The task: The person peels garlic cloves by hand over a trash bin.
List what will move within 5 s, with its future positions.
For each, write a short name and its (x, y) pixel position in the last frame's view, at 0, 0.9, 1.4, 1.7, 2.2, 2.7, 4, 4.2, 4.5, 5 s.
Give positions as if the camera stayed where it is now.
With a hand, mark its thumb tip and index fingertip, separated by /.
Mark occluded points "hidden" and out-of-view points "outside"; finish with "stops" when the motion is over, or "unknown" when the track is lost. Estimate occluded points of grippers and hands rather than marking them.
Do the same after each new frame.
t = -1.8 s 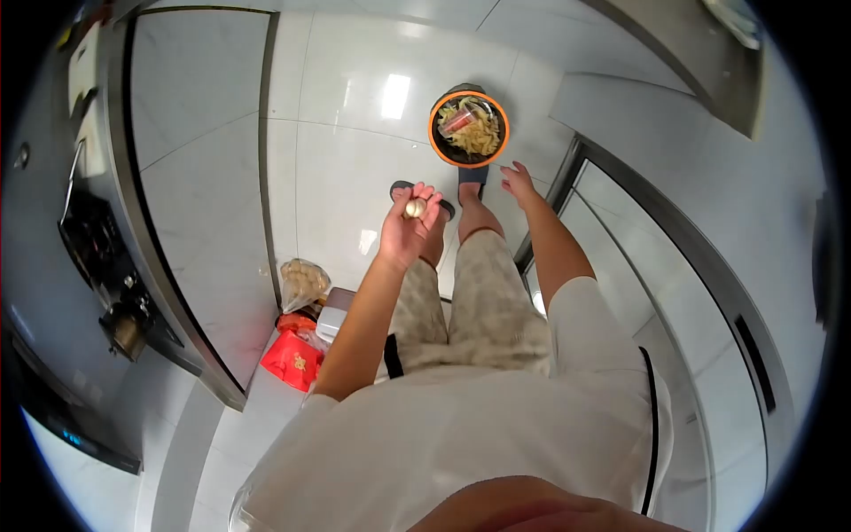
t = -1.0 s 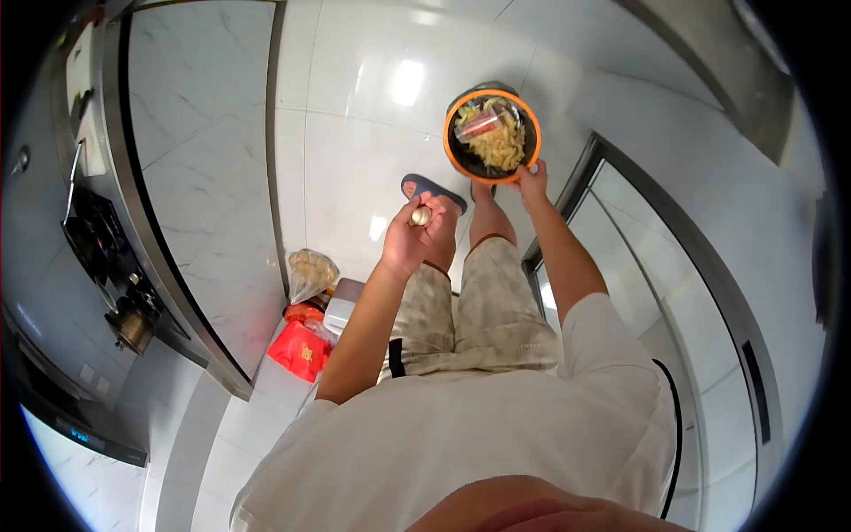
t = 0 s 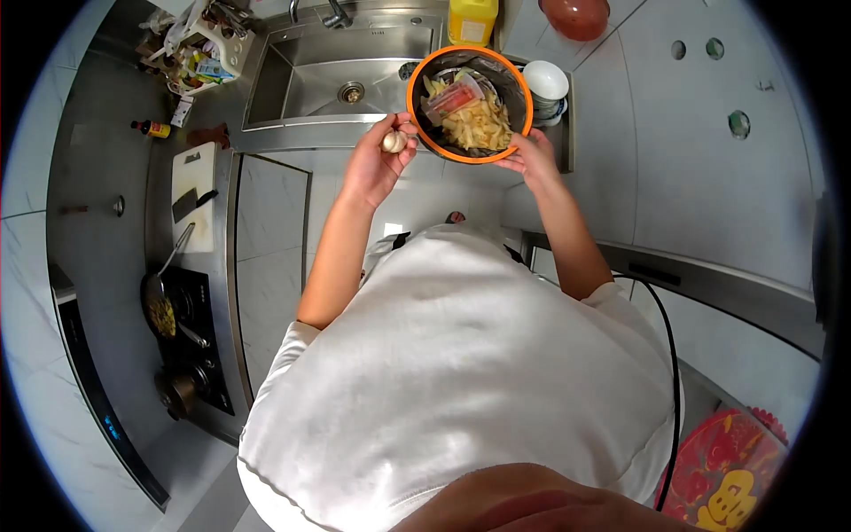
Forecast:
orange-rimmed trash bin: (469, 105) (459, 75) stops
garlic cloves: (394, 141) (416, 54) (454, 43) (448, 44) (450, 46) (456, 53) (459, 57) (458, 55) (462, 57) (457, 51)
left hand: (388, 114)/(407, 115) (424, 25)/(438, 51) (452, 40)/(457, 43) (445, 46)/(448, 45) (445, 49)/(450, 46) (453, 57)/(455, 54) (459, 59)/(457, 51) (458, 57)/(455, 51) (458, 58)/(459, 51) (453, 53)/(456, 47)
right hand: (509, 134)/(517, 129) (423, 54)/(430, 39) (457, 51)/(468, 42) (473, 69)/(484, 40) (473, 71)/(474, 43) (464, 55)/(464, 52) stops

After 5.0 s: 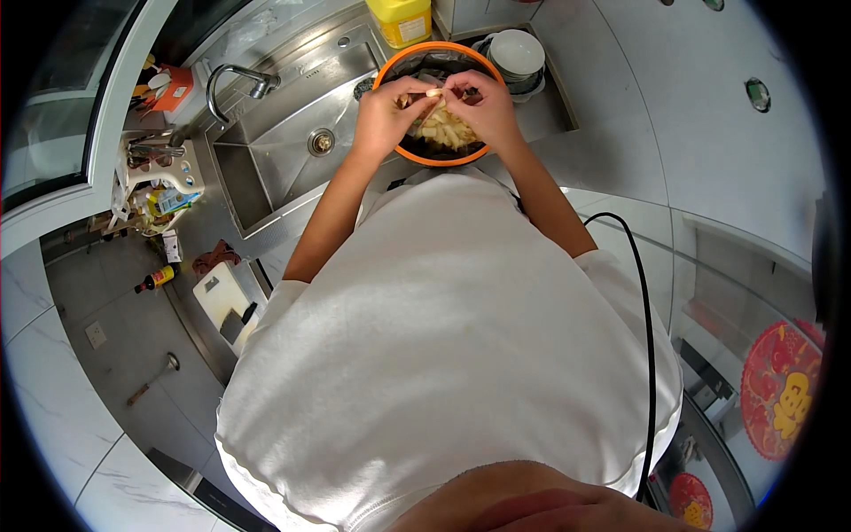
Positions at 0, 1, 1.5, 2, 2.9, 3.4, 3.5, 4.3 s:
garlic cloves: (433, 92) (420, 84) (426, 93) (427, 97) (427, 90) (423, 83) stops
left hand: (432, 98)/(431, 88) (416, 87)/(416, 76) (426, 97)/(425, 90) (426, 100)/(425, 96) (420, 92)/(421, 82) (424, 90)/(421, 78) (423, 89)/(420, 77) (420, 84)/(417, 70)

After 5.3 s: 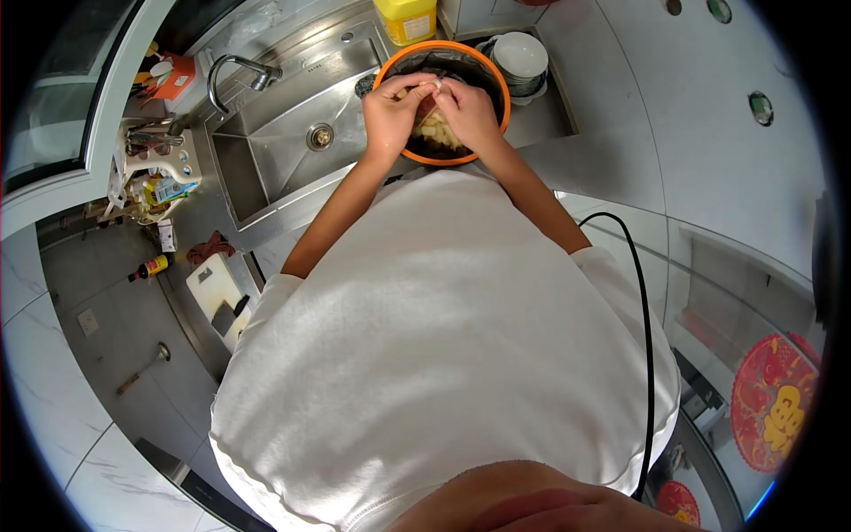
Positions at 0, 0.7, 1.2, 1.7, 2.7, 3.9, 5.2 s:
left hand: (431, 84)/(431, 77) (437, 93)/(430, 76) (442, 99)/(437, 85) (448, 99)/(445, 84) (443, 89)/(440, 75) (442, 91)/(438, 78) (423, 84)/(420, 74)
right hand: (435, 92)/(437, 94) (484, 110)/(475, 92) (534, 225)/(529, 242) (540, 215)/(532, 223) (481, 106)/(474, 110) (489, 120)/(480, 119) (431, 90)/(431, 83)

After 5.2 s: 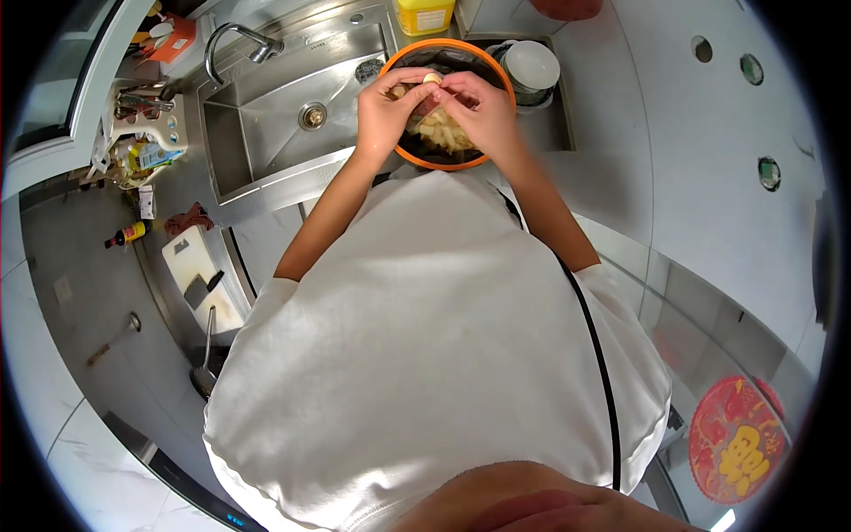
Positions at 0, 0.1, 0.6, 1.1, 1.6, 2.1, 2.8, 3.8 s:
garlic cloves: (431, 80) (430, 78) (436, 86) (437, 87) (437, 80) (441, 82) (431, 72) (440, 95)
left hand: (432, 86)/(430, 74) (430, 84)/(428, 72) (436, 93)/(436, 83) (438, 92)/(438, 84) (433, 89)/(435, 79) (436, 87)/(444, 78) (426, 70)/(438, 62) (442, 98)/(445, 91)
right hand: (438, 93)/(440, 85) (440, 89)/(440, 79) (441, 89)/(440, 78) (438, 89)/(441, 80) (446, 84)/(445, 75) (448, 84)/(450, 78) (450, 95)/(456, 89) (444, 104)/(452, 106)

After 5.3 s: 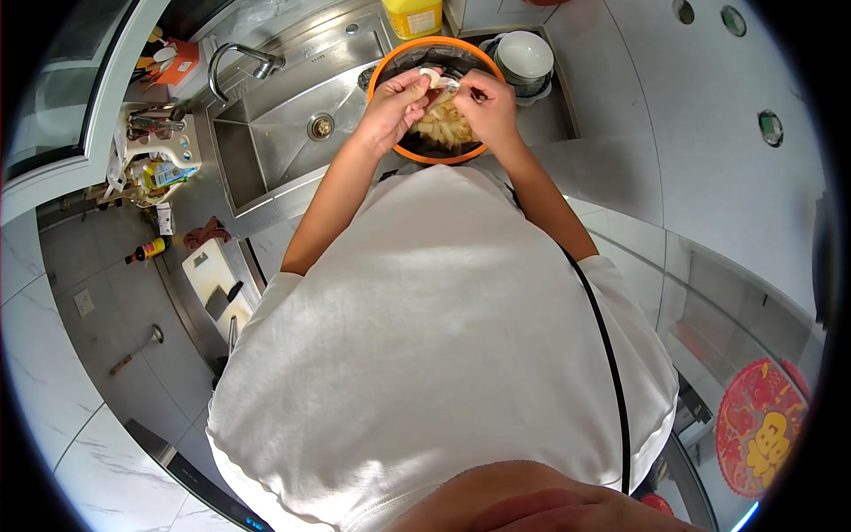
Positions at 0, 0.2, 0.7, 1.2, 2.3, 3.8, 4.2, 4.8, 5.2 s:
left hand: (424, 74)/(439, 72) (414, 74)/(428, 74) (417, 77)/(423, 78) (426, 83)/(426, 85) (431, 98)/(435, 92) (433, 100)/(432, 93) (435, 103)/(431, 94) (429, 88)/(424, 75) (426, 87)/(426, 72)
right hand: (456, 92)/(464, 94) (472, 81)/(476, 83) (445, 88)/(448, 80) (438, 92)/(447, 86) (467, 77)/(470, 68) (440, 91)/(440, 84) (437, 93)/(436, 85) (441, 86)/(438, 75) (439, 90)/(436, 73)

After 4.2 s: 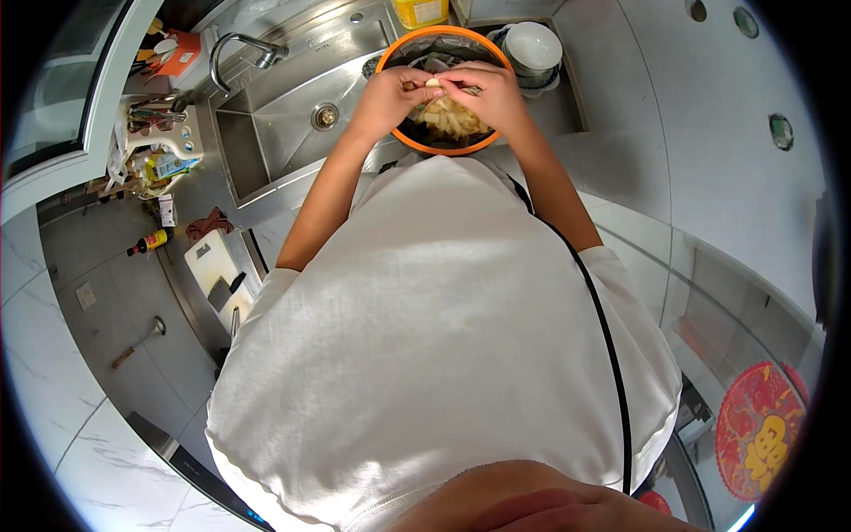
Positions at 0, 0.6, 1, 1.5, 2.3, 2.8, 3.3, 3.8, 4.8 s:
garlic cloves: (433, 82) (434, 68) (433, 71) (435, 74) (440, 84) (437, 84) (441, 84) (440, 77) (416, 59)
left hand: (443, 92)/(438, 83) (436, 78)/(431, 64) (434, 76)/(433, 61) (432, 76)/(429, 64) (440, 86)/(437, 78) (434, 84)/(434, 79) (440, 87)/(439, 77) (435, 72)/(441, 71) (405, 54)/(419, 55)

